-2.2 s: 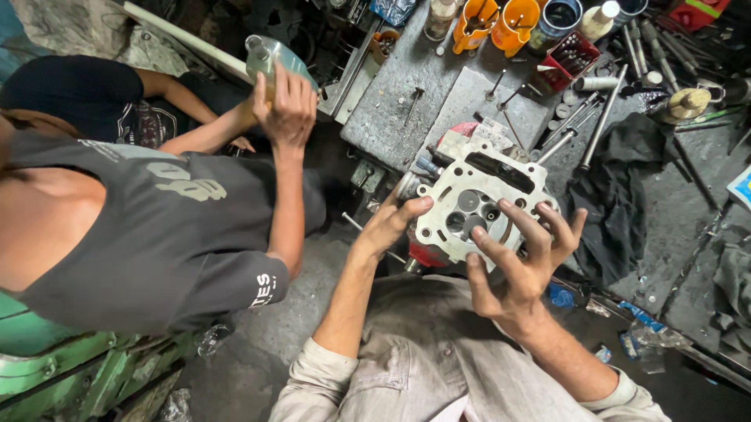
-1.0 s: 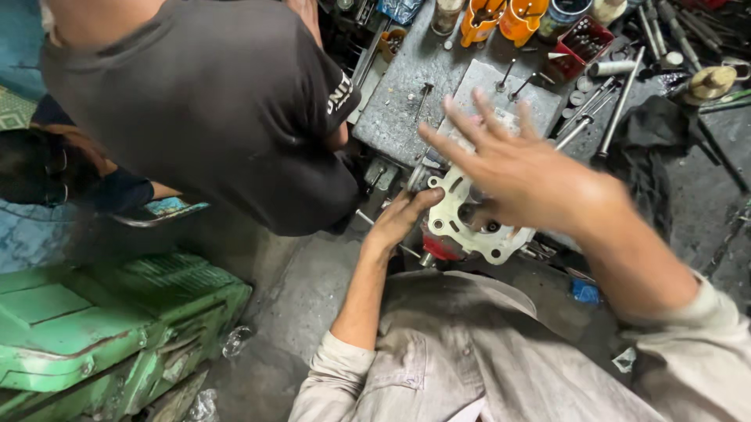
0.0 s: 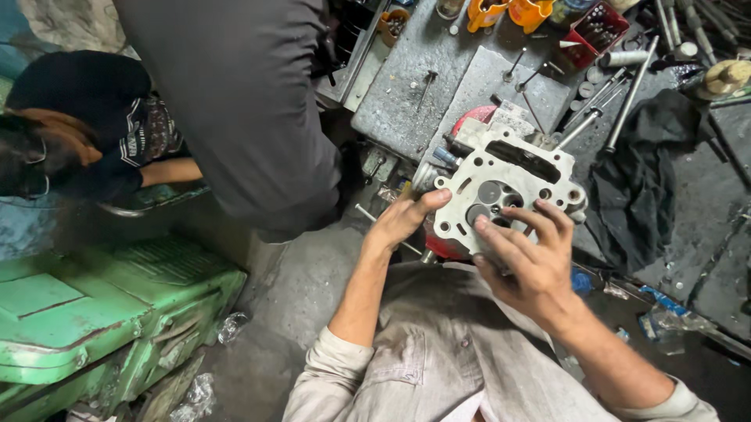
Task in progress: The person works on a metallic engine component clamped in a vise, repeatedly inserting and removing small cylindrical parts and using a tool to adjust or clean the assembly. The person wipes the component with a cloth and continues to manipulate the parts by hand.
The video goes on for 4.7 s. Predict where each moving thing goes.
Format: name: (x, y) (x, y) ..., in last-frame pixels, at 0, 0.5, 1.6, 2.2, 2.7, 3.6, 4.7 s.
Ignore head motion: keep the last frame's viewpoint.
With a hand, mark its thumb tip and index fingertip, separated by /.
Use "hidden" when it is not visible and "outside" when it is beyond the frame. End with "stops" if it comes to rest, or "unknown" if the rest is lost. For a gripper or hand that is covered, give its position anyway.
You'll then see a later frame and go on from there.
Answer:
left hand: (442, 195)/(444, 183) (445, 196)/(450, 182) (442, 198)/(452, 185) (438, 198)/(449, 190) (439, 198)/(445, 183) (441, 191)/(455, 186) (431, 220)/(400, 178)
right hand: (480, 249)/(479, 219) (473, 245)/(476, 229) (476, 240)/(473, 230) (468, 240)/(459, 214) (478, 240)/(464, 220) (485, 227)/(479, 194) (603, 168)/(612, 159)

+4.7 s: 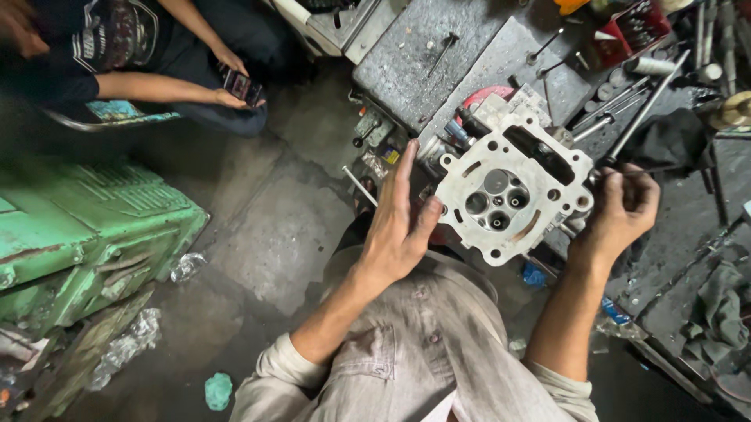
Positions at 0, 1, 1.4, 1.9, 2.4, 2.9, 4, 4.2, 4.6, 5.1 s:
metal cylinder head: (512, 190) (501, 222) (483, 219) (464, 196) (466, 180) (498, 170) (498, 170) (498, 170) (498, 170) (517, 181)
engine valve: hidden (635, 173) (630, 184) (626, 174) (601, 162) hidden (578, 86) stops
T-handle valve seat cutter: (690, 265) hidden hidden hidden hidden hidden hidden hidden (655, 251) (567, 235)
left hand: (435, 198)/(409, 144) (424, 166)/(419, 128) (420, 169)/(419, 133) (408, 168)/(397, 147) (398, 176)/(395, 153) (396, 184)/(389, 152) (357, 165)/(350, 147) (354, 168)/(352, 157) (396, 174)/(400, 139) (436, 195)/(430, 134)
right hand: (617, 176)/(629, 169) (608, 175)/(612, 172) (611, 177)/(618, 183) (622, 179)/(628, 177) (593, 177)/(596, 174) (625, 117)/(624, 110) (630, 129)/(640, 128) (749, 145)/outside (644, 278)/(644, 233) (570, 264)/(537, 204)

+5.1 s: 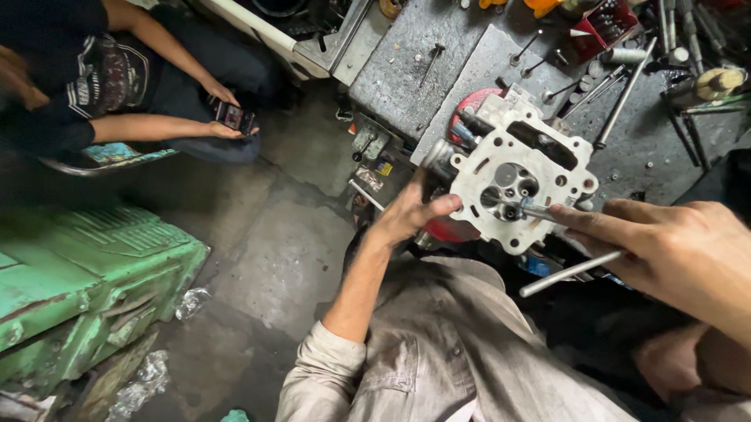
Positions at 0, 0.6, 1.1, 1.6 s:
metal cylinder head: (519, 182) (544, 192) (544, 204) (552, 202)
T-handle valve seat cutter: (581, 229) (557, 231) (537, 234) (568, 236)
left hand: (455, 204)/(438, 147) (464, 206)/(450, 150) (458, 198)/(464, 154) (473, 213)/(455, 150)
right hand: (589, 255)/(552, 204) (576, 252)/(555, 223) (541, 266)/(533, 242) (564, 229)/(525, 206)

